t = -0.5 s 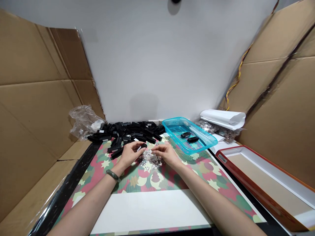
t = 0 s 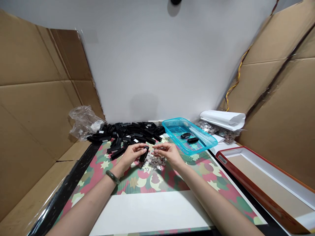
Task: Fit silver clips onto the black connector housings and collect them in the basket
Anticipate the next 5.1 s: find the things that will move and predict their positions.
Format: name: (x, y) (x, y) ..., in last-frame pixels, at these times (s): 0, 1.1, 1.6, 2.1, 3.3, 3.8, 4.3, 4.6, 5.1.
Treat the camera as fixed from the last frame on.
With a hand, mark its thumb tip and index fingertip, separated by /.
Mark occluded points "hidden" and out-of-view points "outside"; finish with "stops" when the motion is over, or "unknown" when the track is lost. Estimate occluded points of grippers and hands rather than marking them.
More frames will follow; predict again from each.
black connector housing: (144, 155) (154, 163) (152, 156) (154, 158) (154, 157) (156, 153) (156, 154) (155, 151) (172, 145)
left hand: (149, 149)/(149, 146) (152, 156)/(154, 157) (149, 152)/(152, 145) (150, 153)/(152, 146) (146, 153)/(147, 149) (150, 150)/(151, 147) (148, 148)/(148, 155) (146, 146)/(148, 148) (138, 151)/(140, 146)
right hand: (153, 151)/(153, 148) (154, 151)/(154, 154) (156, 156)/(151, 149) (149, 162)/(147, 150) (152, 158)/(144, 155) (155, 146)/(151, 153) (155, 148)/(152, 153) (156, 145)/(153, 150) (173, 136)/(170, 131)

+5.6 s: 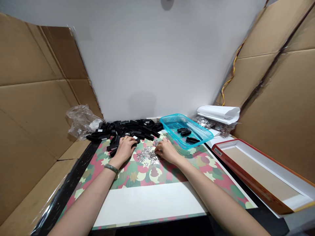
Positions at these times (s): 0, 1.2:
black connector housing: (134, 144) (139, 137)
left hand: (135, 146)/(138, 144) (138, 141)/(133, 127)
right hand: (156, 151)/(155, 154) (152, 145)/(154, 148)

